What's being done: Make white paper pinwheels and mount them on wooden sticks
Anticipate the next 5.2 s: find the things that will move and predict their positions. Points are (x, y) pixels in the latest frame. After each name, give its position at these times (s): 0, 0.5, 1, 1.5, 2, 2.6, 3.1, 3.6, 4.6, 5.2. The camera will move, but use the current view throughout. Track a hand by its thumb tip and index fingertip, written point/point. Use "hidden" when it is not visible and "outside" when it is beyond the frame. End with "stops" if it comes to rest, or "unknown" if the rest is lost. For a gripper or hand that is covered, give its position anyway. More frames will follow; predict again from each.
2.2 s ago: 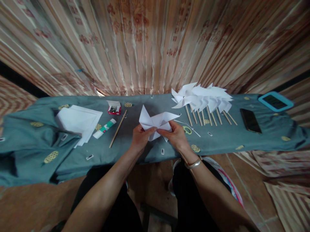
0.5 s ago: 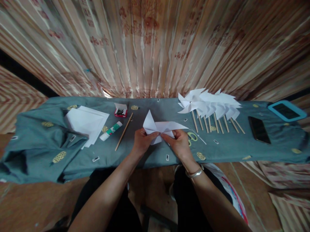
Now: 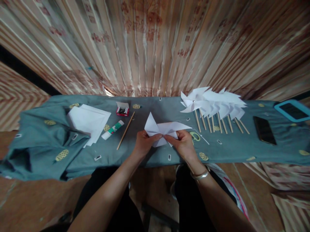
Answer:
white paper pinwheel: (162, 132) (162, 133) (159, 129) (159, 129) (157, 131) (157, 130) (149, 123) (151, 124) (155, 126) (161, 133)
left hand: (164, 135)/(161, 132) (163, 136)/(161, 134) (162, 131)/(159, 128) (161, 133)/(158, 131) (159, 135)/(157, 133) (159, 134)/(156, 132) (151, 125)/(149, 122) (152, 125)/(150, 121) (157, 127)/(155, 123) (163, 135)/(160, 133)
right hand: (163, 136)/(165, 133) (162, 137)/(165, 132) (162, 135)/(166, 123) (164, 134)/(168, 121) (157, 135)/(162, 127) (157, 134)/(163, 126) (154, 137)/(158, 125) (156, 137)/(160, 126) (160, 137)/(164, 127) (171, 130)/(169, 134)

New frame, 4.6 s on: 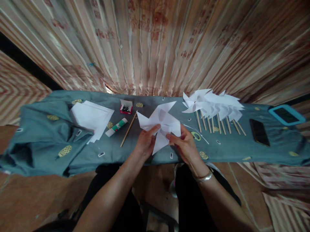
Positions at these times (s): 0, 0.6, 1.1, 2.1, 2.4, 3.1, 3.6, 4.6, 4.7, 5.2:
white paper pinwheel: (160, 124) (166, 132) (167, 133) (169, 133) (169, 133) (164, 127) (160, 129) (170, 134) stops
left hand: (163, 125)/(160, 122) (168, 134)/(164, 132) (171, 137)/(167, 134) (172, 137)/(167, 133) (173, 138)/(168, 134) (165, 129)/(162, 127) (161, 130)/(158, 128) (172, 137)/(168, 135) stops
right hand: (165, 136)/(168, 125) (176, 129)/(173, 132) (169, 136)/(171, 138) (170, 134)/(174, 139) (169, 135)/(174, 139) (185, 126)/(181, 124) (180, 148)/(175, 138) (176, 141)/(173, 141) stops

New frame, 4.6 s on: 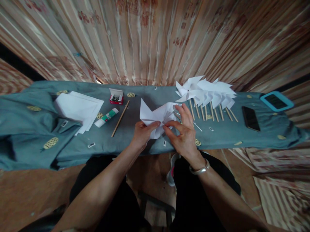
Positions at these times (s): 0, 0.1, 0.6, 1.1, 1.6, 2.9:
white paper pinwheel: (160, 120) (160, 120) (161, 119) (161, 119) (162, 119) (60, 92)
left hand: (162, 122)/(159, 122) (163, 122)/(159, 121) (163, 122)/(160, 120) (163, 123)/(160, 120) (163, 123)/(161, 121) (62, 94)/(55, 89)
right hand: (167, 126)/(164, 127) (167, 126)/(164, 127) (168, 125)/(165, 126) (167, 125)/(165, 126) (167, 125)/(165, 126) (129, 116)/(125, 116)

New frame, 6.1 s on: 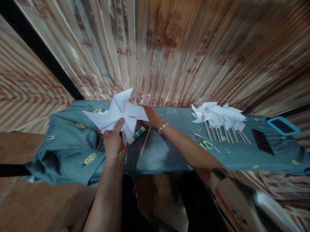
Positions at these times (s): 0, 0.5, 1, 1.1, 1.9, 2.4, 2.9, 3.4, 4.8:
white paper pinwheel: (122, 117) (123, 117) (124, 117) (125, 116) (160, 119) (176, 123) (191, 131) (190, 133) (190, 135)
left hand: (125, 119)/(120, 118) (127, 119)/(122, 117) (128, 117)/(124, 117) (128, 117)/(124, 117) (164, 120)/(159, 120) (178, 125)/(175, 124) (192, 134)/(191, 133) (194, 136)/(191, 136) (194, 139)/(191, 137)

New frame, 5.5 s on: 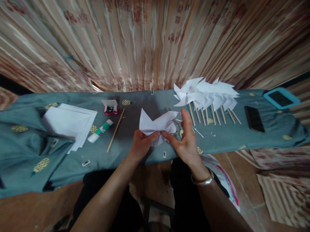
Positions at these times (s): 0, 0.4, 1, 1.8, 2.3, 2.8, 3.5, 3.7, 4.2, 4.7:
small metal thumbtack: (161, 132) (161, 133) (161, 134) (161, 134) (161, 134) (163, 134) (162, 133) (161, 135) (169, 133) (159, 132)
right hand: (164, 133)/(182, 109) (163, 134)/(182, 110) (163, 134)/(182, 111) (163, 134)/(179, 112) (163, 135)/(174, 115) (165, 135)/(165, 136) (165, 135)/(162, 133) (165, 136)/(161, 136) (171, 133)/(169, 135) (163, 134)/(160, 136)

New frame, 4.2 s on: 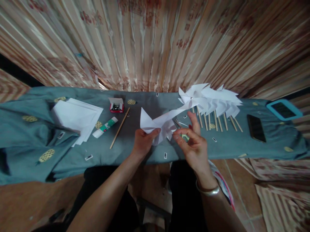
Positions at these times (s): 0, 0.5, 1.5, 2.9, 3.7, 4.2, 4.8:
white paper pinwheel: (160, 127) (161, 127) (161, 129) (163, 132) (163, 133) (161, 131) (160, 128)
small metal thumbtack: (173, 133) (163, 132) (164, 132) (165, 135) (165, 136) (164, 133) (161, 131)
left hand: (162, 130)/(161, 129) (164, 132)/(163, 130) (165, 133)/(164, 130) (167, 138)/(163, 132) (166, 139)/(164, 133) (164, 136)/(161, 132) (162, 134)/(159, 130)
right hand: (174, 134)/(173, 136) (167, 134)/(164, 136) (167, 134)/(165, 135) (167, 136)/(186, 114) (167, 137)/(183, 114) (165, 135)/(185, 114) (164, 132)/(184, 113)

